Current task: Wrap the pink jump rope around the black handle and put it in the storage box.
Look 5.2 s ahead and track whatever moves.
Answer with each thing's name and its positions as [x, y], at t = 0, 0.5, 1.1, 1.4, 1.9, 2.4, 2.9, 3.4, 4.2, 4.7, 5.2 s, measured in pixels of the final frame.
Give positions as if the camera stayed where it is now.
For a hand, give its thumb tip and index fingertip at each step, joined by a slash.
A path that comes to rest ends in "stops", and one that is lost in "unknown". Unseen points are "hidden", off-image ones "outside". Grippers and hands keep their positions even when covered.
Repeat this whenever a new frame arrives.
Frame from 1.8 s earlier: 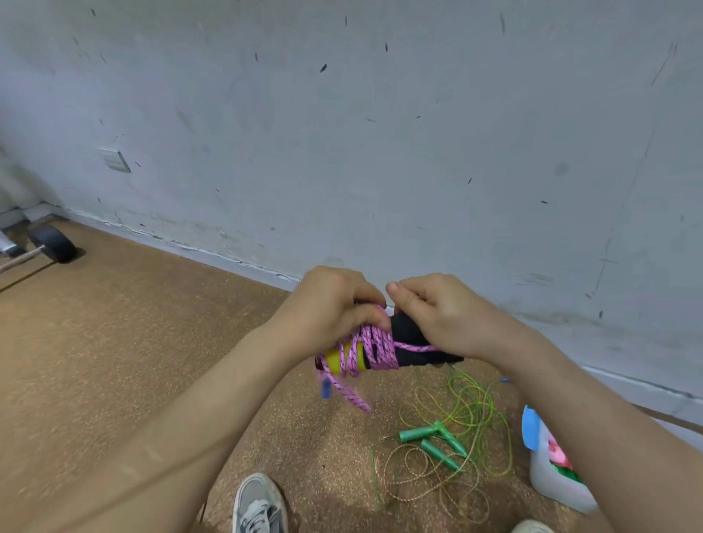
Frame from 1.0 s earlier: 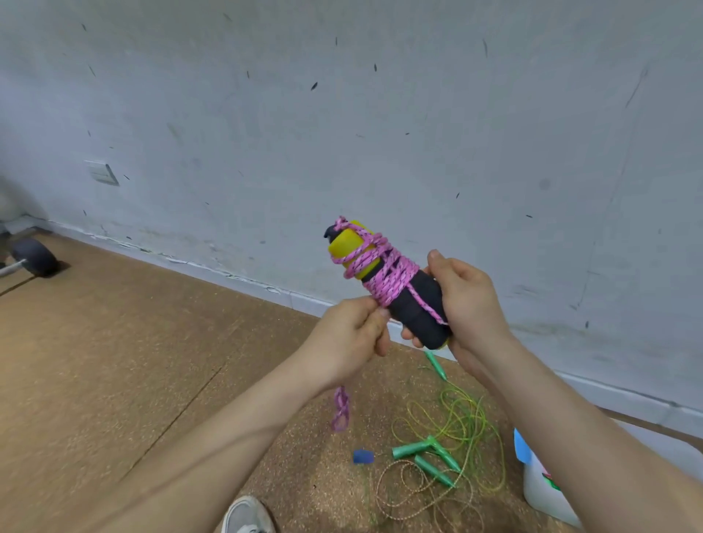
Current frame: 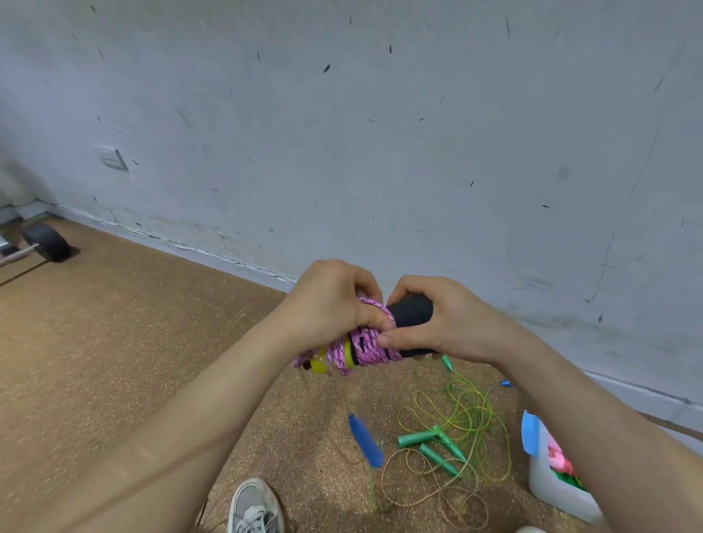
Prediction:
pink jump rope with black and yellow handles: [371, 341] [416, 302] [443, 322] [418, 329] [442, 291] [422, 288] [406, 279] [406, 275] [419, 278] [430, 268] [406, 284]
golden jump rope with blue handles: [365, 442] [400, 391] [364, 316] [426, 380] [425, 361] [402, 311] [418, 323] [406, 317] [406, 312] [415, 306] [399, 319]
left hand: [395, 324]/[380, 310] [354, 312]/[354, 327] [258, 264]/[255, 278] [347, 350]/[359, 333] [394, 345]/[409, 344] [389, 316]/[385, 306] [402, 320]/[404, 315] [391, 320]/[391, 320] [376, 302]/[353, 291] [391, 314]/[397, 302] [417, 326]/[400, 318]
right hand: [375, 340]/[389, 319] [433, 294]/[445, 285] [450, 305]/[465, 306] [432, 309]/[437, 311] [463, 275]/[468, 283] [443, 284]/[440, 289] [425, 275]/[423, 279] [424, 276]/[416, 279] [437, 277]/[435, 280] [452, 265]/[455, 271] [423, 280]/[424, 287]

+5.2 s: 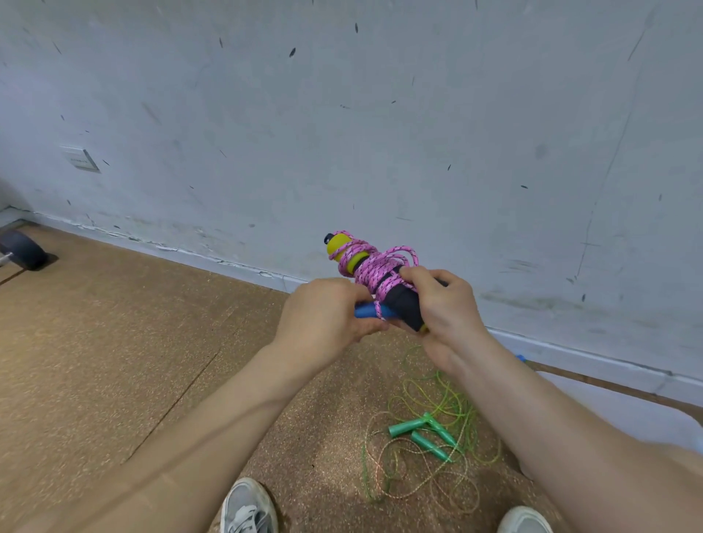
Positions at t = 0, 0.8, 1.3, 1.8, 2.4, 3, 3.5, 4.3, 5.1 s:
pink jump rope with black and yellow handles: [379, 275] [404, 261] [407, 233] [442, 231] [419, 279] [434, 294] [376, 333] [371, 320] [390, 264]
golden jump rope with blue handles: [372, 311] [419, 358] [374, 411] [464, 466] [313, 261] [236, 252] [321, 402] stops
left hand: [391, 318]/[374, 310] [336, 289]/[342, 279] [399, 312]/[396, 308] [414, 340]/[415, 332] [258, 255]/[263, 260] [169, 231]/[162, 243] [378, 311]/[376, 305] [338, 315]/[358, 312] [391, 310]/[399, 323]
right hand: [396, 269]/[399, 277] [425, 251]/[426, 255] [428, 232]/[420, 239] [462, 239]/[451, 244] [437, 266]/[442, 260] [453, 284]/[449, 284] [379, 312]/[376, 307] [387, 262]/[389, 288] [415, 240]/[424, 259]

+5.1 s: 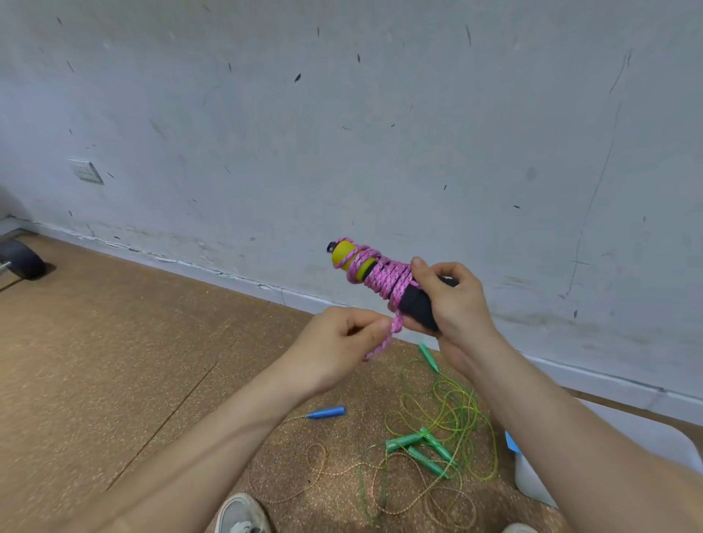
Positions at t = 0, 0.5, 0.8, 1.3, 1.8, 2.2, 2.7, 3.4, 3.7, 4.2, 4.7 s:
pink jump rope with black and yellow handles: [389, 279] [422, 271] [406, 297] [395, 288] [376, 363] [382, 361] [424, 270] [377, 314] [364, 335] [351, 334] [361, 335]
left hand: [390, 323]/[398, 336] [366, 318]/[386, 302] [350, 304]/[355, 296] [406, 332]/[403, 327] [395, 325]/[389, 321] [375, 318]/[383, 312] [314, 325]/[334, 323] [358, 301]/[339, 309] [369, 299]/[350, 307] [328, 316]/[332, 321] [336, 302]/[347, 299]
right hand: [413, 257]/[422, 275] [447, 254]/[460, 267] [421, 271]/[439, 280] [420, 267]/[430, 285] [382, 297]/[403, 321] [380, 334]/[400, 313] [454, 255]/[465, 274] [386, 303]/[417, 290] [334, 369]/[349, 309] [365, 345]/[349, 305] [357, 352]/[338, 304]

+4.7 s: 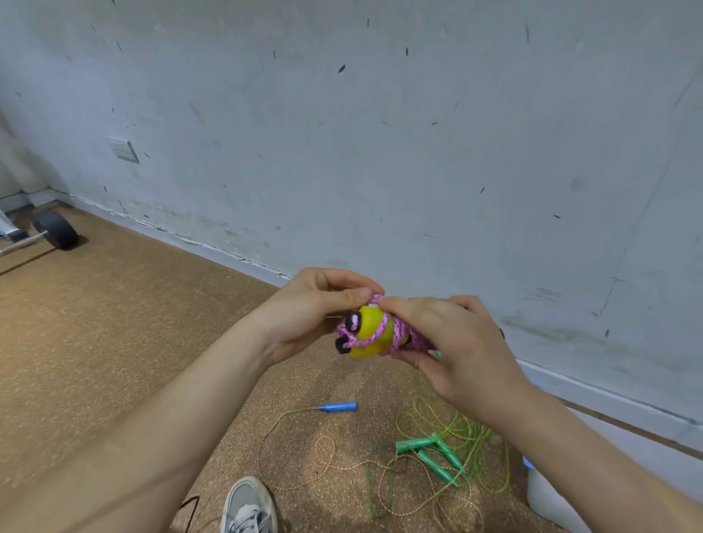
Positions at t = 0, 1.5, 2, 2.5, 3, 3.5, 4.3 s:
pink jump rope with black and yellow handles: [398, 333] [433, 370] [441, 332] [433, 312] [432, 310] [437, 309] [435, 316]
left hand: [375, 297]/[385, 295] [373, 300]/[378, 301] [395, 307]/[403, 319] [433, 311]/[423, 307] [423, 321]/[446, 279] [382, 250]/[392, 241] [426, 308]/[413, 296]
right hand: [390, 350]/[377, 300] [420, 377]/[395, 310] [436, 323]/[432, 279] [434, 286]/[417, 287] [433, 278]/[416, 267] [443, 281]/[423, 269] [388, 326]/[403, 288]

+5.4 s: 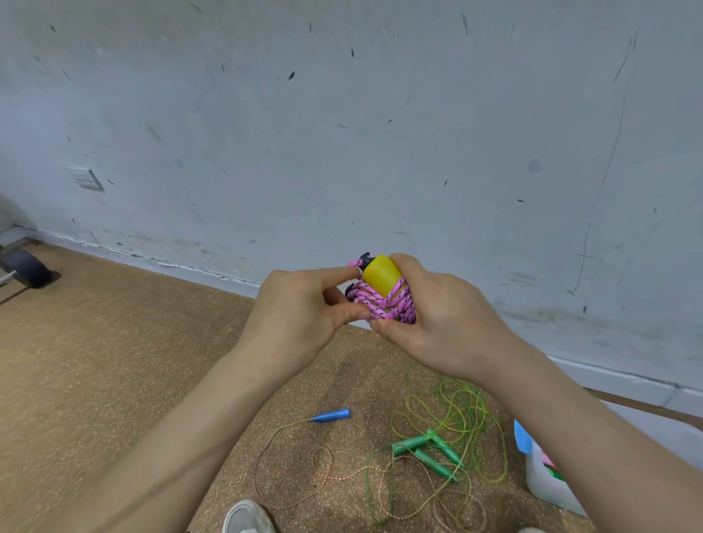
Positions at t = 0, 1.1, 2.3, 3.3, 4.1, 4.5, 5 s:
pink jump rope with black and yellow handles: [393, 302] [400, 319] [395, 302] [387, 309] [407, 326] [399, 322] [394, 365]
left hand: [375, 311]/[371, 278] [358, 322]/[355, 309] [375, 290]/[382, 287] [367, 319]/[365, 298] [370, 320]/[375, 306] [388, 310]/[391, 304] [382, 340]/[400, 330]
right hand: [365, 315]/[377, 259] [358, 328]/[364, 283] [367, 314]/[393, 258] [361, 317]/[386, 271] [369, 332]/[375, 295] [366, 344]/[391, 273] [375, 397]/[379, 363]

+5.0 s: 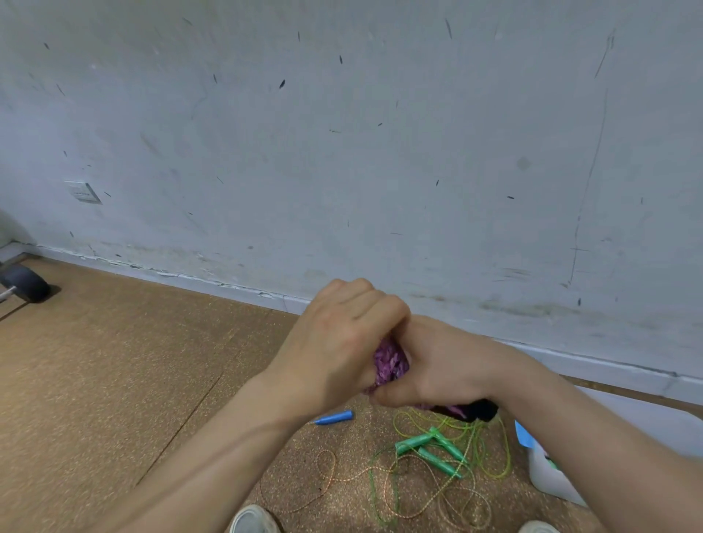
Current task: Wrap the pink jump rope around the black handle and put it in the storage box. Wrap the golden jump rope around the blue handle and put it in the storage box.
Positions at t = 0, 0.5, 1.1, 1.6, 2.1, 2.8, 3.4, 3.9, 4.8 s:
pink jump rope with black and yellow handles: [391, 362] [442, 308] [668, 392] [620, 427] [640, 455] [567, 417] [588, 421] [588, 421] hidden
golden jump rope with blue handles: [334, 418] [334, 418] [334, 418] [334, 418] [334, 418] [334, 418] [334, 418] [334, 418] [328, 302]
left hand: [376, 336]/[394, 326] [417, 228]/[403, 218] [698, 474]/[661, 393] [624, 443]/[618, 415] [649, 461]/[629, 464] [560, 409]/[553, 398] [509, 383]/[517, 377] [456, 512]/[455, 476] [333, 175]/[326, 233]
right hand: [372, 393]/[374, 359] [422, 281]/[424, 236] outside [667, 436]/[666, 427] [642, 439]/[654, 419] [589, 426]/[587, 413] [559, 390]/[548, 378] [486, 498]/[472, 484] [347, 233]/[364, 240]

